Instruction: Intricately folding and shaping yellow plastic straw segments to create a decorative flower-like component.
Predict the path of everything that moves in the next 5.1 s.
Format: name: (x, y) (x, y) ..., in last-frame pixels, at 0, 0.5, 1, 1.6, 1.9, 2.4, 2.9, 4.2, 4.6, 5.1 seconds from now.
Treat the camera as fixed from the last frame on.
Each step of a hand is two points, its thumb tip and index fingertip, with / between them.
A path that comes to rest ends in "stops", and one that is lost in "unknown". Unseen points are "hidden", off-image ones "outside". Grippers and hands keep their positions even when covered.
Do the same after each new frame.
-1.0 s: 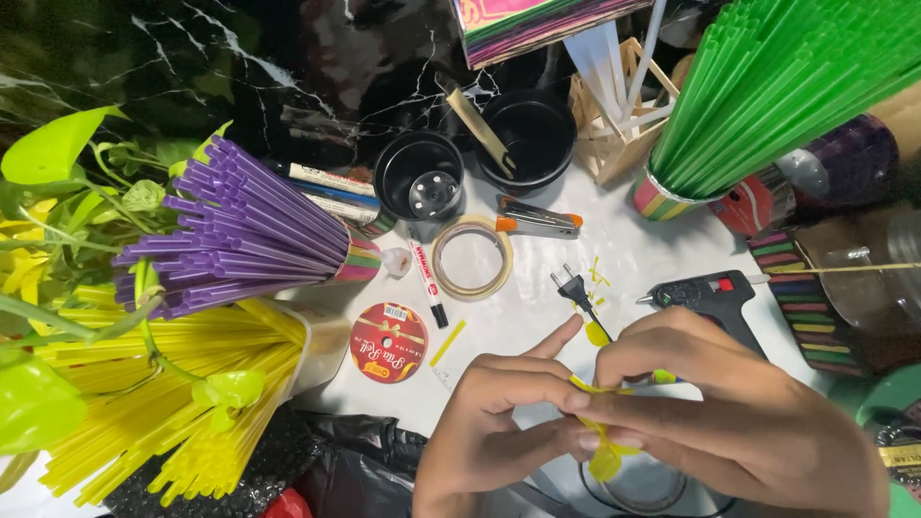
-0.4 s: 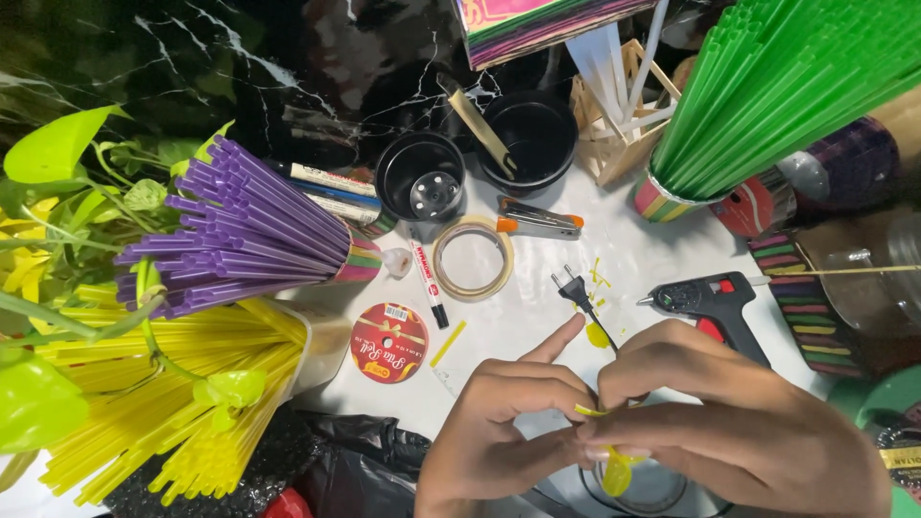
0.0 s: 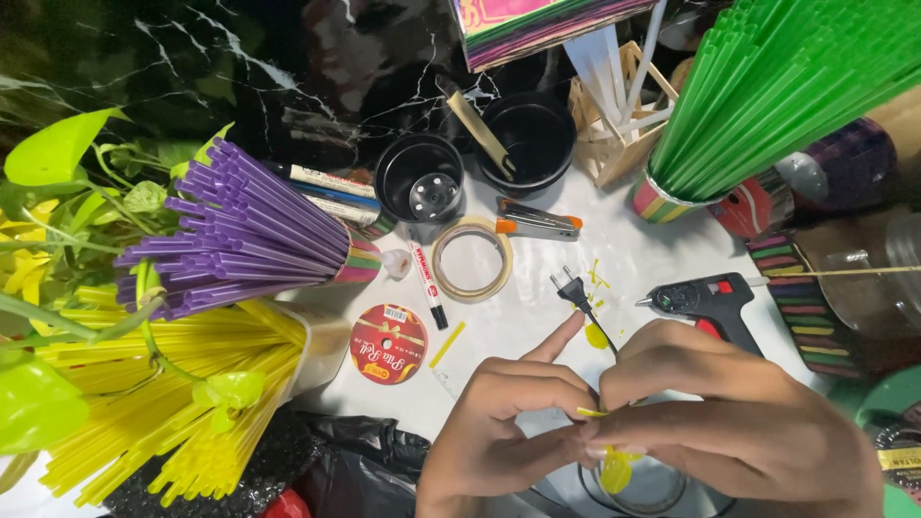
yellow straw flower piece: (610, 452) (597, 414) (558, 376) (588, 377) (598, 384) (603, 403) (596, 411) (624, 424) (626, 433) (605, 410)
yellow straw petal segment: hidden (663, 362) (676, 349) (649, 362) (659, 377) (639, 408) (708, 419) (633, 415) (635, 445) (638, 406)
left hand: (606, 424)/(591, 434) (585, 396)/(582, 397) (539, 369)/(538, 365) (567, 376)/(568, 370) (572, 384)/(573, 373) (570, 401)/(584, 386) (566, 402)/(579, 395) (582, 417)/(610, 418) (601, 422)/(608, 427) (576, 405)/(587, 402)
right hand: (647, 436)/(582, 436) (660, 394)/(639, 384) (662, 381)/(718, 321) (654, 364)/(675, 408) (676, 370)/(657, 364) (663, 439)/(658, 400) (683, 431)/(735, 382) (675, 456)/(628, 428) (676, 438)/(646, 431) (660, 432)/(639, 393)

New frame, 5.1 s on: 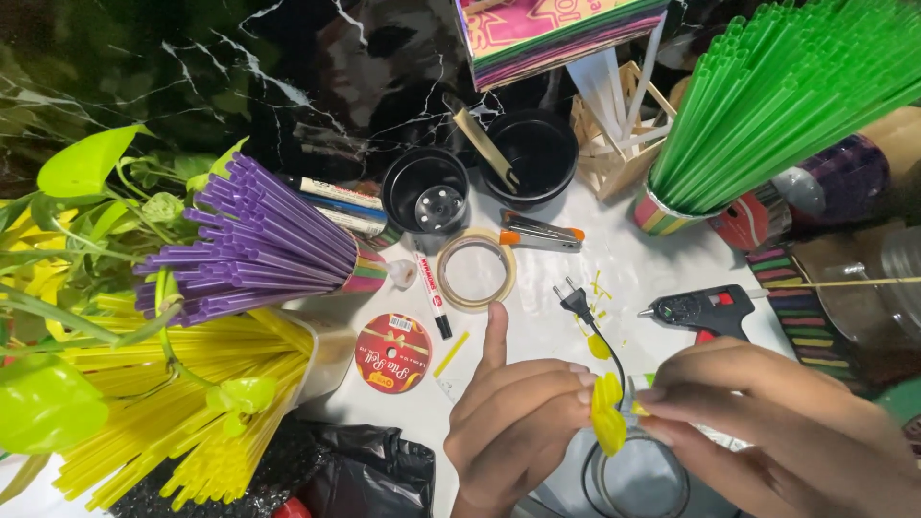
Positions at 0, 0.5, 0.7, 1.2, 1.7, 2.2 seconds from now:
yellow straw flower piece: (606, 411) (610, 409) (605, 406) (607, 399) (616, 393) (616, 385)
yellow straw petal segment: (639, 409) (618, 424) (616, 418) (616, 410) (626, 405) (627, 393)
left hand: (578, 406)/(588, 404) (583, 401)/(591, 402) (589, 399)/(592, 397) (575, 396)/(592, 394) (599, 397)/(599, 389) (609, 386)/(608, 383)
right hand: (660, 435)/(639, 396) (640, 410)/(619, 403) (630, 419)/(619, 406) (642, 416)/(621, 398) (666, 412)/(613, 383) (664, 414)/(618, 374)

